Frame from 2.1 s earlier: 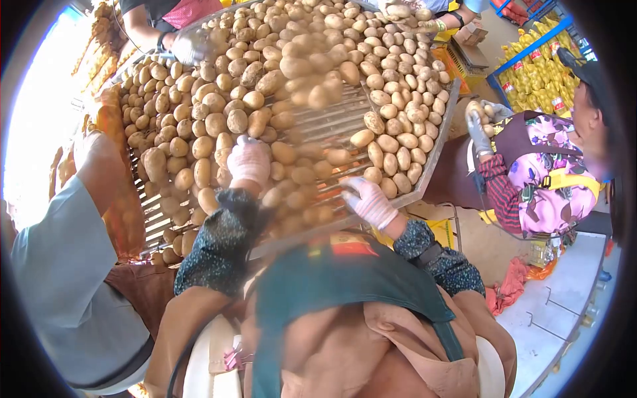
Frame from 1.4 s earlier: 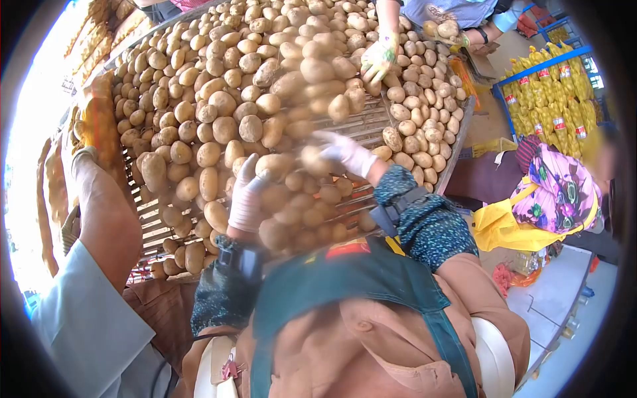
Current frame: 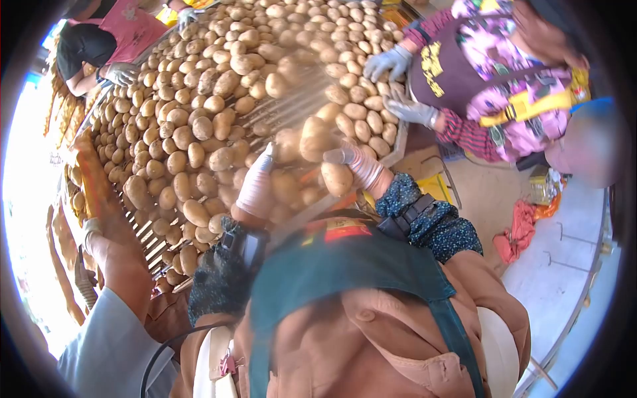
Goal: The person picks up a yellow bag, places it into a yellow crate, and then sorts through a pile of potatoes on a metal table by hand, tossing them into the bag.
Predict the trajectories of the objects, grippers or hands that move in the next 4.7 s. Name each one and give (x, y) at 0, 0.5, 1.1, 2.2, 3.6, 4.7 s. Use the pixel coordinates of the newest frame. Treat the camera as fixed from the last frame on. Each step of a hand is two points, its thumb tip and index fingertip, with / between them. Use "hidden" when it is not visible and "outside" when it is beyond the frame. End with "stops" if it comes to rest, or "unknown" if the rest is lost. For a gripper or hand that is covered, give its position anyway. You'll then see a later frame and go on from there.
round tan potato: (287, 145) (406, 216) hidden hidden hidden hidden
oval tan potato: (336, 177) (427, 237) hidden hidden hidden hidden
large oblong potato: (315, 138) (429, 201) hidden hidden hidden hidden
left hand: (272, 143)/(299, 146) (403, 199)/(402, 205) (447, 193)/(440, 198) (366, 182)/(363, 172) (339, 181)/(351, 181) (264, 194)/(263, 176)
right hand: (325, 155)/(304, 144) (434, 213)/(419, 199) (428, 247)/(431, 215) (365, 190)/(358, 178) (353, 205)/(344, 185) (362, 197)/(354, 187)

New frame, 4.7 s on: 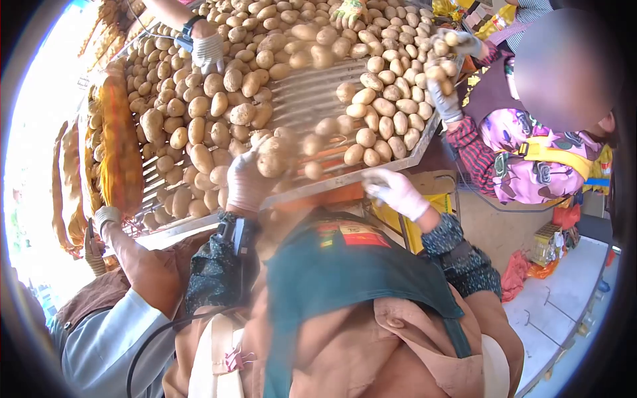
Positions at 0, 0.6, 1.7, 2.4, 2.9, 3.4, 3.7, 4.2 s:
rough round potato: (274, 158) (343, 166) (342, 161) (411, 216) (425, 268) hidden hidden hidden
large tan potato: hidden hidden (330, 136) (410, 185) (425, 245) hidden hidden hidden
oval tan potato: hidden hidden hidden (374, 156) (431, 236) hidden hidden hidden
left hand: (272, 156)/(276, 139) (260, 115)/(249, 95) (303, 110)/(294, 91) (374, 130)/(386, 145) (436, 233)/(435, 232) (347, 150)/(347, 143) (248, 98)/(246, 88) (237, 57)/(227, 45)
right hand: (367, 189)/(363, 177) (343, 144)/(331, 151) (333, 136)/(326, 130) (421, 198)/(399, 170) (438, 248)/(421, 239) (434, 233)/(430, 228) (395, 170)/(400, 157) (374, 137)/(382, 120)

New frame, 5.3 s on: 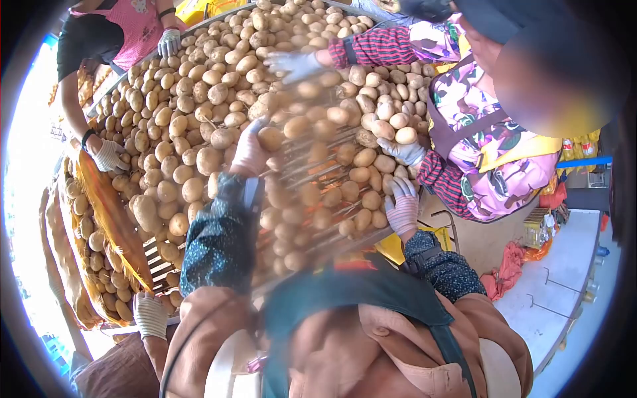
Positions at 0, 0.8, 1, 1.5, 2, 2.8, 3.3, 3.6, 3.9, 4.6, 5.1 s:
smooth pale potato: (271, 138) (278, 144) (266, 168) (259, 206) (266, 219) (251, 242) (264, 236) (264, 224) (297, 215) (437, 271) hidden
smooth pale potato: hidden (276, 172) (268, 196) (264, 233) (274, 242) (265, 264) (276, 258) (276, 248) (309, 244) (425, 285) hidden
round pale potato: hidden hidden hidden hidden (347, 137) (331, 171) (338, 141) (359, 174) (389, 219) (431, 294) hidden
large oblong potato: hidden hidden hidden hidden hidden hidden hidden (339, 144) (363, 192) (432, 279) hidden
left hand: (269, 122)/(274, 124) (259, 147)/(279, 143) (243, 166)/(276, 162) (236, 206)/(266, 197) (242, 205)/(279, 201) (234, 232)/(260, 221) (239, 227)/(273, 215) (241, 210)/(279, 196) (275, 194)/(313, 186) (441, 261)/(439, 268) (443, 254)/(441, 253)
right hand: (389, 198)/(392, 181) (391, 195)/(392, 181) (392, 195)/(394, 181) (356, 163)/(354, 149) (339, 146)/(352, 128) (332, 151)/(320, 155) (322, 125)/(332, 119) (349, 150)/(340, 136) (385, 194)/(357, 190) (441, 283)/(432, 274) (441, 274)/(438, 269)

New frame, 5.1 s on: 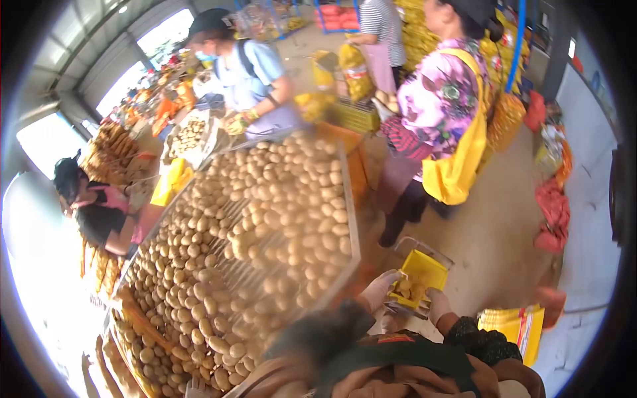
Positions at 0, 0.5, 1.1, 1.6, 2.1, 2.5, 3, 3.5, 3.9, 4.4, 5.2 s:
speckled round potato: hidden hidden hidden hidden hidden hidden (194, 291) (201, 275) (201, 289) (210, 299) (248, 292)
left hand: (390, 274)/(397, 274) (264, 312)/(264, 307) (228, 319)/(219, 313) (231, 309)/(225, 303) (242, 313)/(235, 307) (253, 315)/(244, 311) (222, 314)/(215, 310) (208, 286)/(196, 277) (194, 288)/(203, 280) (204, 296)/(209, 290) (238, 282)/(246, 274)
right hand: (424, 290)/(421, 287) (334, 284)/(331, 273) (313, 265)/(312, 253) (313, 264)/(311, 253) (320, 264)/(318, 256) (323, 263)/(320, 255) (320, 262)/(317, 252) (322, 263)/(317, 252) (260, 253)/(249, 247) (240, 250)/(235, 247) (256, 284)/(251, 278)

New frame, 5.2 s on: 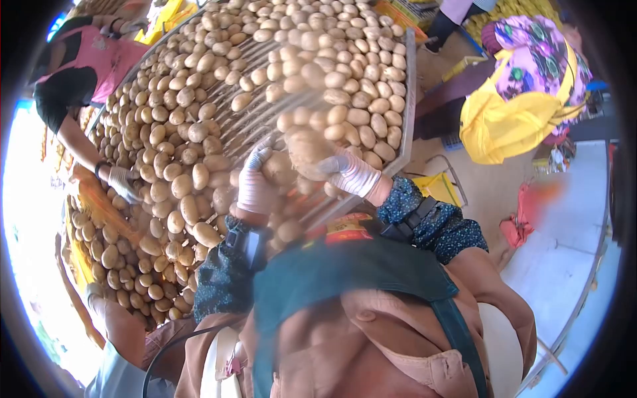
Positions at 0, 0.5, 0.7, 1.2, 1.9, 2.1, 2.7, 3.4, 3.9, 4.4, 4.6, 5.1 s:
speckled round potato: (279, 167) (369, 175) (393, 183) hidden hidden hidden hidden hidden hidden hidden hidden hidden
large oval potato: (311, 154) (393, 165) (418, 173) (461, 209) hidden hidden hidden hidden hidden hidden hidden hidden
pair of tan potatoes: hidden hidden hidden hidden hidden hidden hidden hidden (244, 242) (274, 217) (319, 225) (369, 224)
rough round potato: hidden hidden hidden hidden hidden hidden hidden hidden (268, 193) (334, 218) (374, 235) (415, 247)
oblong tan potato: hidden hidden hidden hidden hidden hidden hidden hidden (240, 177) (313, 194) (358, 209) (405, 223)
left hand: (264, 150)/(276, 140) (358, 153)/(369, 149) (385, 164)/(389, 159) (349, 166)/(350, 161) (215, 164)/(200, 153) (215, 151)/(202, 147) (198, 207)/(201, 203) (257, 271)/(250, 261) (238, 257)/(239, 230) (261, 212)/(278, 193) (316, 220)/(327, 194) (382, 226)/(362, 192)
right hand: (319, 164)/(299, 149) (414, 163)/(373, 152) (438, 175)/(402, 159) (459, 208)/(454, 196) (361, 156)/(358, 148) (307, 156)/(303, 149) (236, 159)/(225, 136) (248, 201)/(235, 189) (244, 182)/(240, 172) (323, 200)/(301, 195) (377, 212)/(347, 213) (414, 228)/(398, 224)

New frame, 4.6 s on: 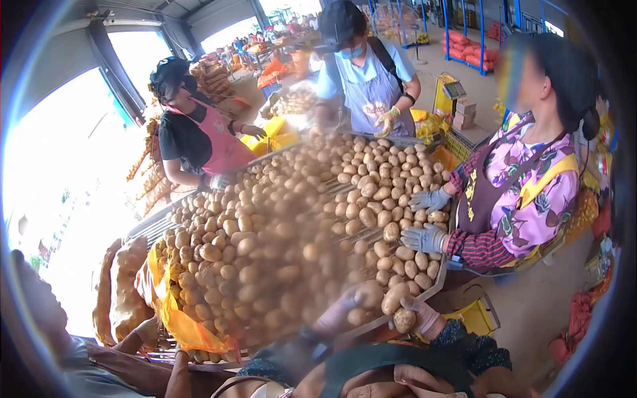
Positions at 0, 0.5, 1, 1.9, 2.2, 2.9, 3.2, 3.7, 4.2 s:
pair of tan potatoes: (364, 302) (403, 317) (424, 315) hidden hidden hidden hidden hidden hidden
rough round potato: (404, 319) (438, 335) (461, 340) hidden hidden hidden hidden hidden hidden
oblong tan potato: (395, 298) (431, 314) (461, 317) hidden hidden hidden hidden hidden hidden
left hand: (363, 293)/(375, 285) (413, 316)/(402, 295) (417, 300)/(435, 304) (466, 313)/(468, 315) (398, 299)/(396, 293) (332, 299)/(306, 282) (332, 301)/(306, 283) stops
right hand: (408, 298)/(387, 304) (437, 316)/(426, 316) (471, 317)/(452, 319) (482, 338)/(477, 336) (455, 317)/(452, 313) (391, 284)/(397, 263) (392, 284)/(399, 263) stops

